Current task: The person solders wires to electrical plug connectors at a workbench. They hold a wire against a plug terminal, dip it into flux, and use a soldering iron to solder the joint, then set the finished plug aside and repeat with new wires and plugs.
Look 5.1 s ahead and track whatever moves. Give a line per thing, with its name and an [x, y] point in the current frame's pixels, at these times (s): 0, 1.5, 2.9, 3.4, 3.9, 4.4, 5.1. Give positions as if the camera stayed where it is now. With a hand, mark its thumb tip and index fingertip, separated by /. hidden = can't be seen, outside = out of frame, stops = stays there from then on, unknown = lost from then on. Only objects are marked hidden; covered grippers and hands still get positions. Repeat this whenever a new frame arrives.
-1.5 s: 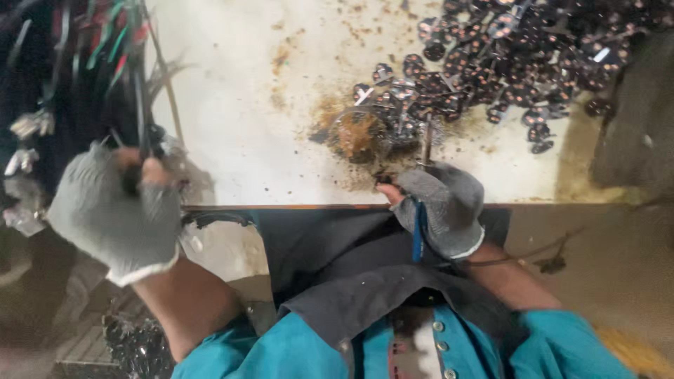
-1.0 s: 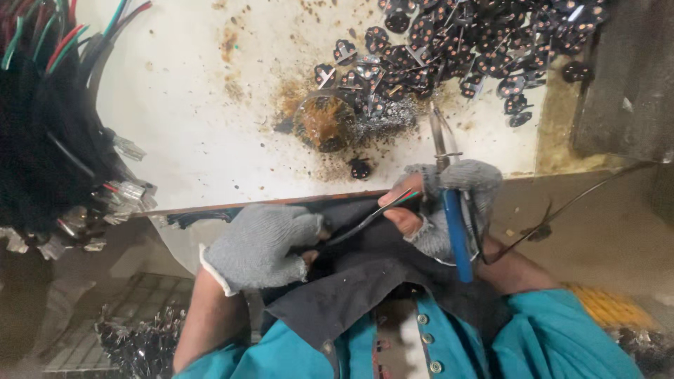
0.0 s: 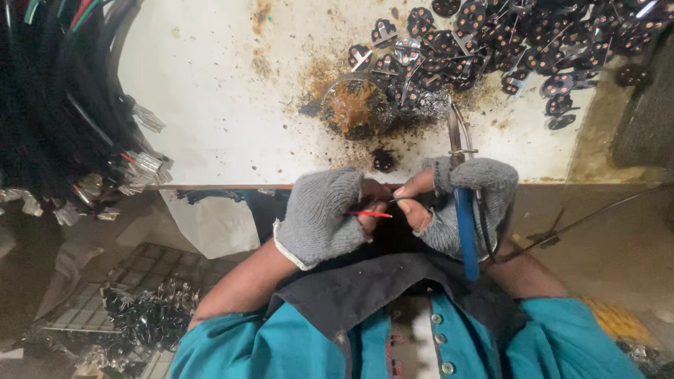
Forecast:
blue-handled soldering iron: [461, 192] [436, 169] [433, 190] [494, 219] [642, 203] [572, 186] [414, 227]
black cable with red and green wires: [353, 213] [285, 113] [302, 213] [292, 221] [300, 237] [306, 235] [318, 230]
round black plug connector: [383, 160] [383, 160] [383, 160] [462, 195] hidden hidden hidden
round black plug connector: hidden hidden hidden hidden [538, 145] [489, 139] [379, 199]
left hand: [378, 213]/[378, 202] [318, 107]/[303, 108] [333, 192]/[325, 197] [322, 211]/[314, 216] [333, 228]/[321, 230] [332, 222]/[325, 224] [340, 224]/[334, 220]
right hand: [401, 203]/[404, 196] [390, 177]/[406, 171] [390, 184]/[401, 184] [436, 197]/[455, 178] [519, 174]/[584, 160] [493, 158]/[539, 156] [388, 201]/[384, 194]

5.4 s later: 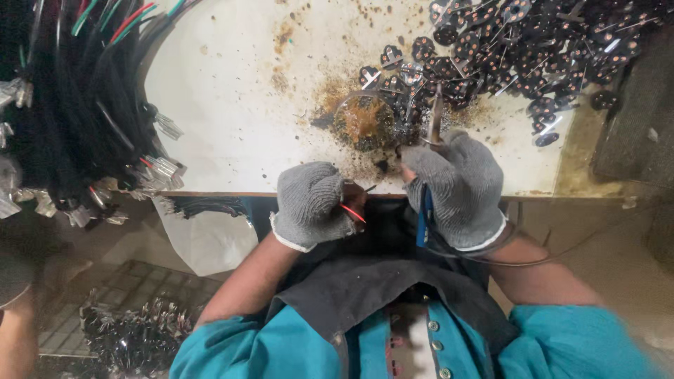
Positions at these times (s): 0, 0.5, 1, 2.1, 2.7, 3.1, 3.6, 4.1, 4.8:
blue-handled soldering iron: [429, 174] [429, 192] [432, 186] [444, 229] [430, 226] [431, 227] [437, 231] [432, 229] [450, 219]
black cable with red and green wires: [342, 205] [340, 208] [341, 208] [376, 194] stops
round black plug connector: [401, 154] [397, 162] [391, 167] stops
left hand: [357, 205]/[356, 199] [356, 198]/[353, 198] [360, 199]/[355, 195] [376, 205]/[371, 189] [381, 206]/[369, 188] stops
right hand: [408, 168]/[411, 158] [402, 184]/[415, 168] [408, 177]/[412, 181] [418, 232]/[425, 214] [419, 228]/[419, 224] [422, 231]/[416, 216] [423, 232]/[418, 213] [416, 226]/[426, 234] [430, 209]/[442, 206]

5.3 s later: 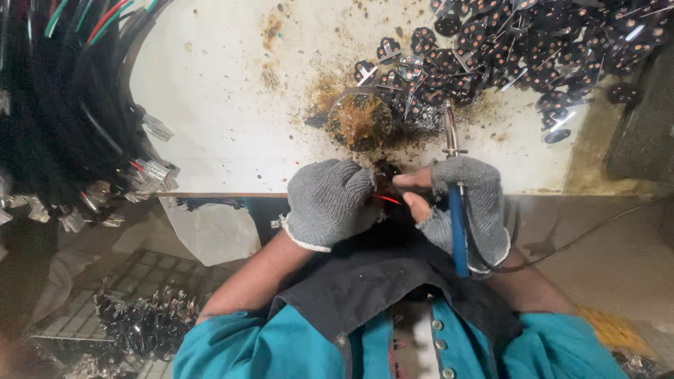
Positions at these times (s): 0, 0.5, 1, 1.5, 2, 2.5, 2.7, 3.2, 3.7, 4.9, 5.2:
blue-handled soldering iron: [455, 189] [436, 187] [451, 202] [455, 220] [445, 222] [465, 185] [463, 178] [462, 180] [455, 210] [430, 193] [430, 196]
black cable with red and green wires: [374, 196] [374, 196] [374, 195] [375, 212] [365, 213] [295, 118] [301, 109] [297, 115] [338, 217] [371, 176] [375, 177]
round black plug connector: [389, 172] [381, 173] [381, 184] [385, 170] [360, 164] [297, 58] [299, 48] [298, 56] [374, 177] [386, 175] [386, 176]
left hand: [376, 206]/[367, 187] [377, 209]/[363, 191] [369, 206]/[367, 193] [374, 220]/[373, 216] [379, 227]/[370, 216] [323, 122]/[304, 123] [327, 114]/[312, 116] [326, 119]/[311, 119] [358, 241]/[342, 231] [370, 193]/[366, 178] [372, 192]/[366, 179]
right hand: [414, 194]/[407, 182] [394, 195]/[392, 178] [399, 196]/[401, 192] [400, 216]/[401, 209] [394, 214]/[397, 212] [418, 160]/[426, 158] [417, 164]/[419, 154] [417, 165]/[419, 157] [396, 207]/[405, 176] [395, 182]/[402, 178] [396, 186]/[396, 176]

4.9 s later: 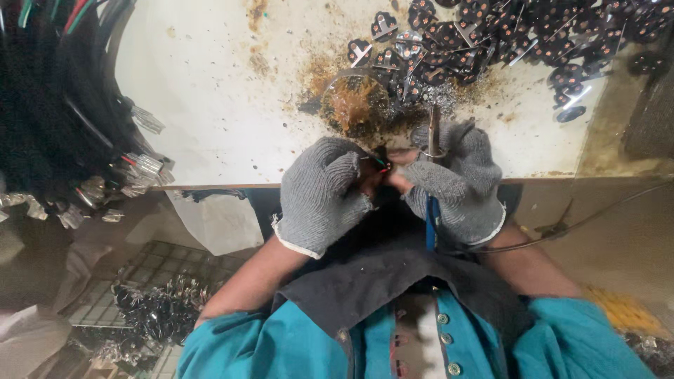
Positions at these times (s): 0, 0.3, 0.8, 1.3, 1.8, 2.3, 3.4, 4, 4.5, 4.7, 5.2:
blue-handled soldering iron: [432, 184] [432, 188] [443, 197] [437, 222] [430, 222] [442, 226] [432, 221] [525, 192] [513, 195] [469, 190] [466, 184]
round black plug connector: hidden hidden hidden hidden hidden hidden hidden hidden [468, 162] [427, 163] [415, 167]
right hand: [396, 174]/[402, 170] [397, 178]/[396, 168] [402, 221]/[411, 178] [416, 216]/[416, 208] [410, 212]/[428, 228] [423, 220]/[423, 210] [422, 224]/[428, 217] [481, 169]/[488, 166] [486, 177]/[497, 159] [430, 175]/[433, 176] [418, 169]/[430, 167]

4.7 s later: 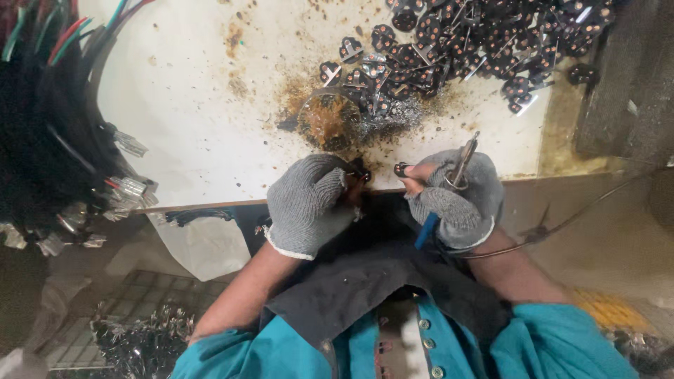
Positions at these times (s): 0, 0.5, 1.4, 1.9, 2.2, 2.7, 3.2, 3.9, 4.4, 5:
blue-handled soldering iron: [445, 194] [441, 188] [419, 181] [411, 198] [414, 192] [414, 194] [444, 178] [400, 186] [480, 182] [490, 190]
black cable with red and green wires: [351, 177] [351, 178] [350, 180] [352, 179] [350, 176] [341, 181] [284, 192] [241, 32] outside outside
round black plug connector: [363, 174] [362, 174] [362, 175] [362, 176] [362, 173] [363, 182] [366, 135] outside outside outside
round black plug connector: [402, 169] [396, 171] [385, 161] [384, 160] [376, 162] [367, 164] [375, 164] [358, 159] [367, 161] [367, 161]
pile of black plug connectors: [479, 44] [479, 44] [479, 44] [479, 44] [479, 44] [479, 44] [479, 44] [479, 44] [479, 44] outside
left hand: [355, 190]/[345, 179] [355, 186]/[343, 183] [353, 186]/[342, 183] [352, 186]/[344, 181] [350, 187]/[347, 178] [347, 193]/[335, 187] [284, 202]/[283, 186] [195, 147]/[191, 165] [368, 98]/outside [521, 25]/outside
right hand: [409, 182]/[412, 183] [397, 176]/[407, 174] [388, 172]/[393, 168] [389, 182]/[405, 178] [384, 180]/[389, 191] [363, 215]/[372, 169] [374, 197]/[391, 157] [374, 175]/[374, 181] [431, 166]/[437, 146] [444, 167]/[447, 155]

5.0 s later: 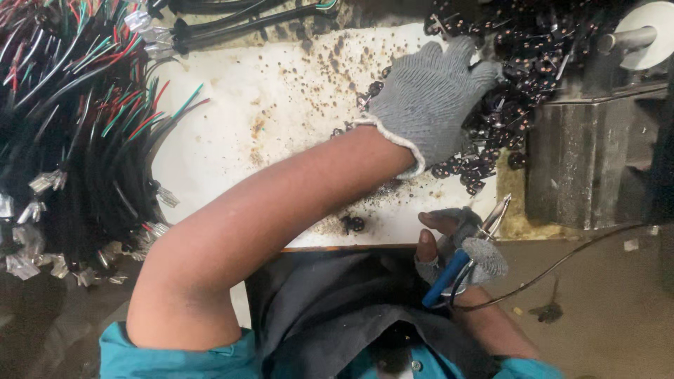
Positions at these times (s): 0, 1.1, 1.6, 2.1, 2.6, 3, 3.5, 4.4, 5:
blue-handled soldering iron: [463, 255] [373, 233] [376, 235] [408, 248] [403, 258] [419, 259] [422, 272] [405, 250] [408, 246]
black cable with red and green wires: hidden [124, 181] [47, 232] [292, 247] [337, 270] [345, 267] [328, 271] [325, 263] [275, 242]
round black plug connector: [356, 224] [337, 220] [339, 219] [344, 226] stops
pile of black plug connectors: [484, 111] [415, 142] stops
left hand: [464, 130]/[494, 61] [149, 187]/[117, 178] [60, 230]/[50, 227] [256, 264]/[265, 254] [343, 284]/[340, 261] [350, 276]/[343, 266] [344, 277]/[353, 246] [342, 268]/[339, 261] [300, 231]/[290, 236]
right hand: [423, 233]/[426, 223] [347, 234]/[347, 223] [350, 229]/[351, 221] [364, 252]/[367, 238] [362, 273]/[360, 263] [371, 272]/[371, 260] [368, 279]/[367, 270] [354, 258]/[361, 252] [367, 233]/[369, 234]

